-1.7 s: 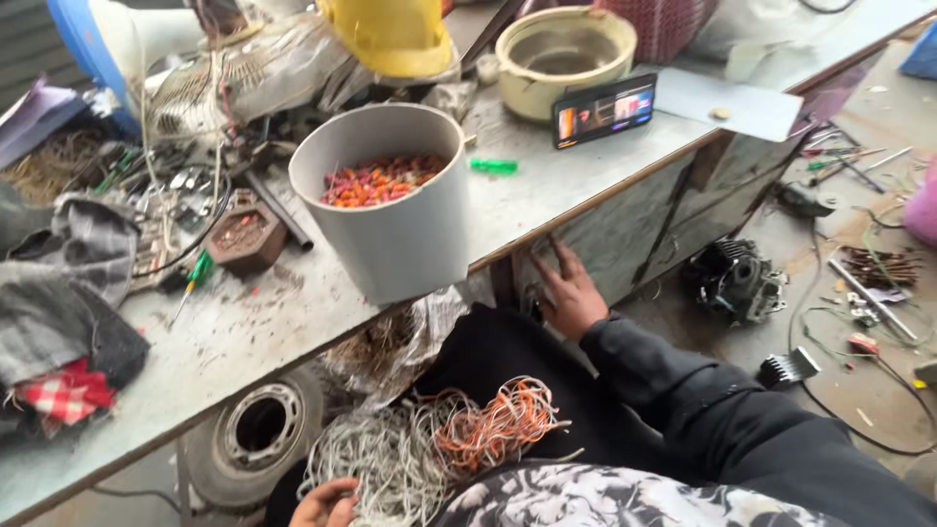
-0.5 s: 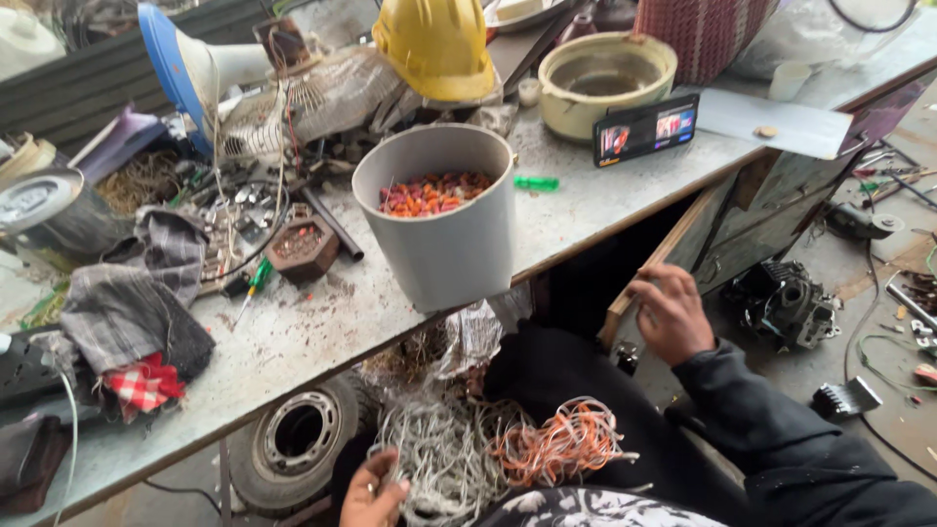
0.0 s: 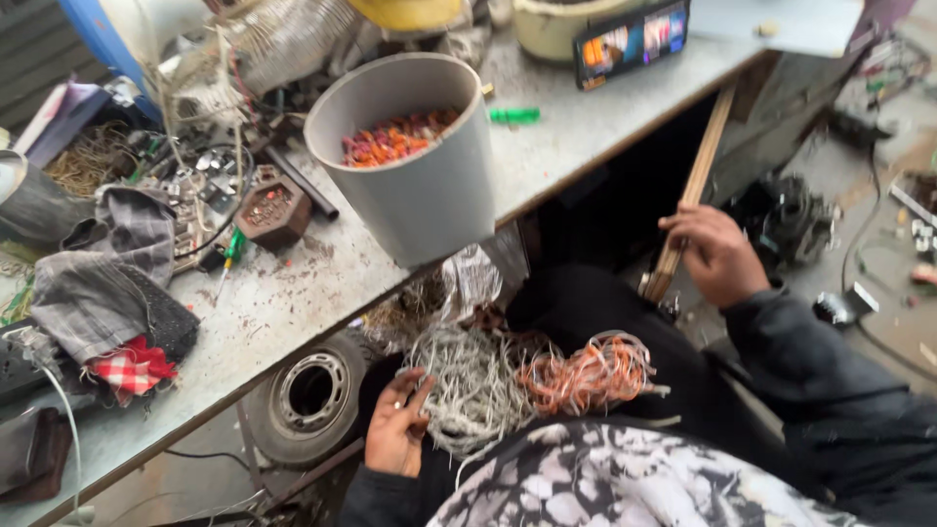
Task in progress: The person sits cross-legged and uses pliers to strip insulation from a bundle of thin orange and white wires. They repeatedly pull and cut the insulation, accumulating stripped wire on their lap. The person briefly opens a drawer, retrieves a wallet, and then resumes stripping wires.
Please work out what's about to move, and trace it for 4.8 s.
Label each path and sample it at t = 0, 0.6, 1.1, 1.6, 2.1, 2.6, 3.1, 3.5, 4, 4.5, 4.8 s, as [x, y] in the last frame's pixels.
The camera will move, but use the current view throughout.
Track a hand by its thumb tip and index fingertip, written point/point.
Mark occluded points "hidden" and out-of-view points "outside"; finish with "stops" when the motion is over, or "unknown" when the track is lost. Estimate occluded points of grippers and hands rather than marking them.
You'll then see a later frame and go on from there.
grey-green cabinet door: [706, 183] [712, 178] [723, 175] [724, 174] [686, 196] [600, 226] [622, 199] stops
orange and white wire bundle: [589, 375] [589, 375] [589, 375] [589, 375] [589, 375] [589, 375] [546, 367] [562, 349] stops
left hand: [416, 417]/[413, 378] [405, 406]/[395, 367] [408, 400]/[397, 366] [416, 395]/[404, 361] [444, 400]/[447, 382] [528, 463]/[535, 437] [505, 377]/[515, 360] [546, 355]/[545, 335] [549, 359]/[548, 345] [544, 355]/[541, 348] [543, 365]/[544, 347]
right hand: [692, 247]/[675, 243] [697, 241]/[681, 238] [701, 234]/[685, 234] [703, 234]/[685, 234] [694, 229]/[679, 224] [639, 230]/[643, 214] [603, 398]/[578, 393] [599, 395]/[584, 386] [630, 373]/[609, 368] [613, 391]/[600, 387] [600, 395]/[585, 394]

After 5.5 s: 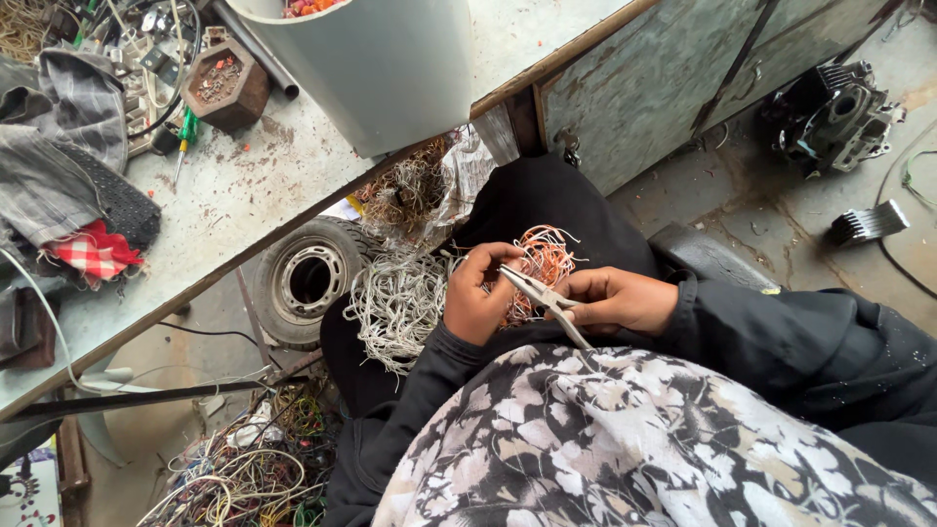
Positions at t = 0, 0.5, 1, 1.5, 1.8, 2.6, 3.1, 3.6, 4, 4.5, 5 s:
orange and white wire bundle: [537, 268] [527, 275] [516, 269] [526, 263] [535, 263] [537, 262] [512, 268] [528, 261] [526, 260] [520, 268] [510, 266]
metal long-nose pliers: [549, 299] [552, 295] [550, 274] [553, 262] [555, 260] [548, 261] [550, 259] [561, 233] [571, 228] [570, 234] [538, 271]
left hand: [514, 264]/[516, 252] [507, 261]/[508, 245] [487, 251]/[488, 238] [509, 256]/[506, 241] [524, 263]/[523, 249] [529, 272]/[527, 260] [485, 244]/[483, 238] [523, 269]/[528, 257] [513, 260]/[513, 249] [500, 256]/[501, 245] [475, 243]/[477, 232]
right hand: [568, 315]/[547, 314] [568, 336]/[560, 318] [572, 308]/[570, 310] [573, 277]/[570, 302] [578, 263]/[568, 299] [596, 222]/[539, 298] [570, 279]/[556, 285] [575, 269]/[565, 261] [585, 264]/[577, 246] [594, 246]/[566, 253] [587, 308]/[535, 290]

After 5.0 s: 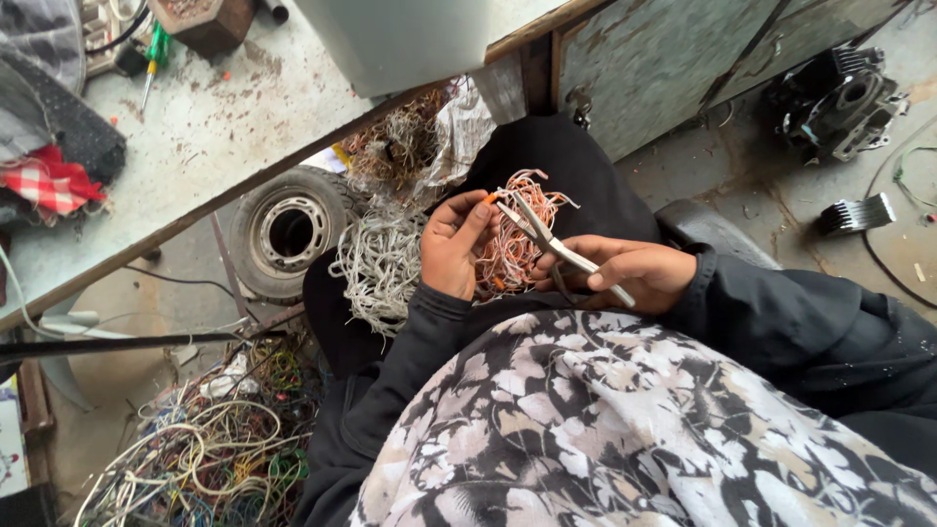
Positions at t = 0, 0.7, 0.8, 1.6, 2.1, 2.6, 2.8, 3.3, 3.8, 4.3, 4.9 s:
orange and white wire bundle: [515, 234] [531, 232] [532, 234] [534, 233] [536, 235] [533, 231] [531, 232] [512, 243] [517, 239] [500, 209] [514, 232]
metal long-nose pliers: [548, 242] [547, 228] [548, 231] [546, 230] [550, 232] [555, 236] [557, 239] [576, 221] [583, 220] [617, 186] [607, 188]
left hand: [481, 207]/[484, 196] [523, 233]/[525, 219] [525, 234]/[527, 219] [520, 225]/[526, 214] [529, 235]/[534, 222] [537, 243]/[541, 229] [537, 244]/[539, 233] [460, 220]/[467, 212] [484, 241]/[486, 223] [472, 212]/[486, 204] [488, 229]/[481, 217]
right hand: [597, 284]/[542, 261] [589, 263]/[542, 251] [589, 261]/[543, 250] [589, 262]/[564, 261] [581, 247]/[567, 262] [563, 252]/[558, 278] [559, 259]/[571, 279] [577, 254]/[555, 260] [590, 248]/[562, 242] [618, 217]/[580, 210] [609, 217]/[572, 210]

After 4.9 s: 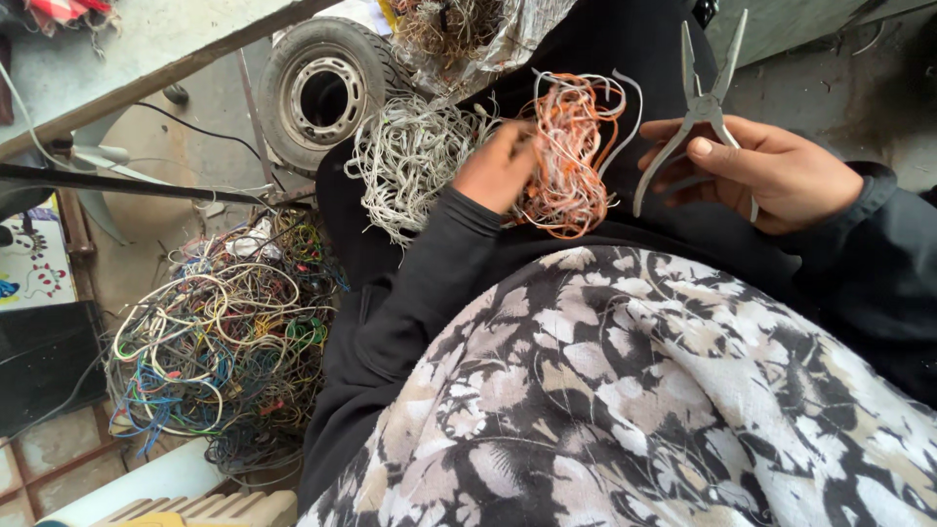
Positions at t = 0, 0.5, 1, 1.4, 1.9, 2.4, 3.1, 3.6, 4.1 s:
orange and white wire bundle: [568, 154] [652, 147] [655, 137] [625, 154] [630, 153] [630, 144] [656, 129] [650, 143] [648, 153]
metal long-nose pliers: [704, 110] [659, 162] [640, 149] [632, 146] [615, 176] [613, 187] [616, 175] [619, 182] [621, 182]
left hand: [540, 145]/[532, 131] [602, 215]/[627, 158] [581, 189]/[582, 169] [553, 155]/[558, 137] [547, 152]/[544, 135] [551, 138]/[550, 117] [597, 174]/[605, 153] [595, 182]/[604, 162] [596, 184]/[602, 167]
right hand: [698, 147]/[650, 133] [664, 193]/[612, 187] [647, 182]/[606, 176] [637, 177]/[601, 173] [624, 209]/[583, 196] [624, 220]/[592, 221] [621, 211]/[589, 209] [621, 212]/[590, 206] [615, 208]/[618, 229]

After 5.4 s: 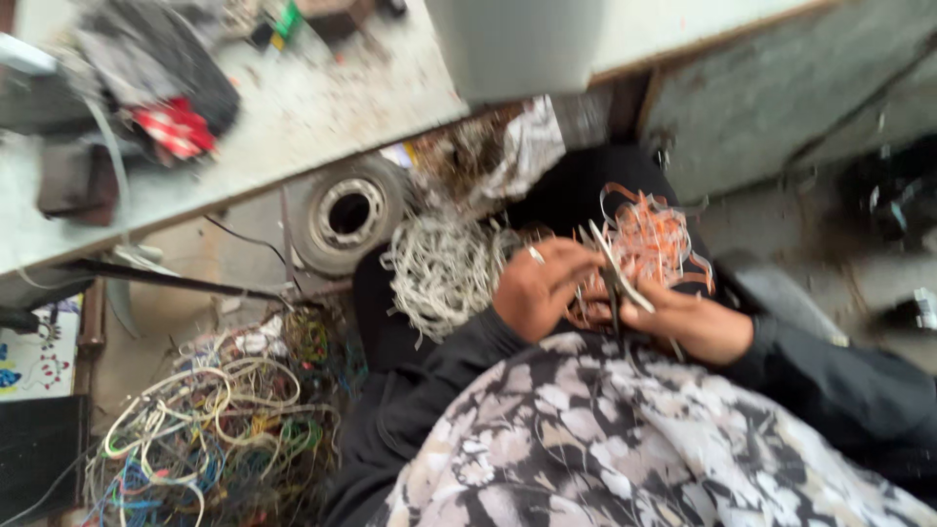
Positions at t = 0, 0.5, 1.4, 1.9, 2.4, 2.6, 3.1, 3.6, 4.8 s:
orange and white wire bundle: [641, 252] [634, 259] [618, 263] [613, 249] [611, 231] [609, 240] [608, 240] [617, 231] [588, 242]
metal long-nose pliers: [613, 278] [612, 276] [668, 232] [688, 202] [642, 251] [640, 256] [619, 276] [621, 265] [696, 219]
left hand: [588, 274]/[595, 258] [597, 285]/[601, 267] [533, 267]/[540, 257] [599, 285]/[604, 271] [591, 266]/[597, 246] [572, 236]/[575, 219] [575, 243]/[570, 223] [605, 269]/[606, 249] [522, 239]/[526, 221]
right hand: [628, 310]/[597, 277] [629, 298]/[605, 290] [679, 254]/[647, 269] [694, 229]/[673, 251] [656, 272]/[637, 294] [651, 282]/[633, 304] [631, 295]/[621, 311] [633, 285]/[603, 283] [701, 241]/[681, 273]

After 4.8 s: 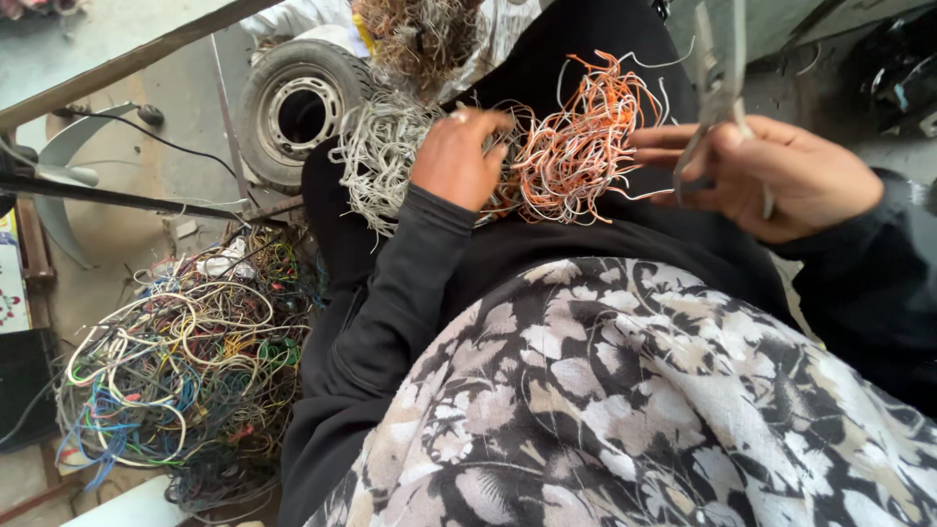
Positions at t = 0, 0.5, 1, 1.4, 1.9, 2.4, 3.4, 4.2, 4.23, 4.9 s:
orange and white wire bundle: [583, 146] [578, 133] [623, 150] [602, 161] [604, 173] [595, 181] [589, 176] [586, 183] [585, 183] [591, 169]
metal long-nose pliers: [720, 105] [765, 87] [724, 105] [662, 126] [644, 143] [635, 155] [640, 152] [635, 152] [635, 152] [619, 163]
left hand: [505, 145]/[510, 122] [578, 189]/[581, 112] [604, 187]/[609, 145] [602, 181]/[612, 165] [600, 191]/[625, 161] [593, 189]/[613, 168] [582, 172]/[583, 155] [581, 185]/[586, 157] [581, 186]/[587, 157] [560, 142]/[557, 122]
right hand: [724, 134]/[695, 176] [762, 115]/[729, 165] [724, 137]/[696, 171] [672, 166]/[642, 185] [655, 172]/[632, 194] [644, 179]/[612, 193] [644, 177]/[604, 172] [640, 183]/[602, 181] [639, 184]/[602, 182] [629, 196]/[597, 187]

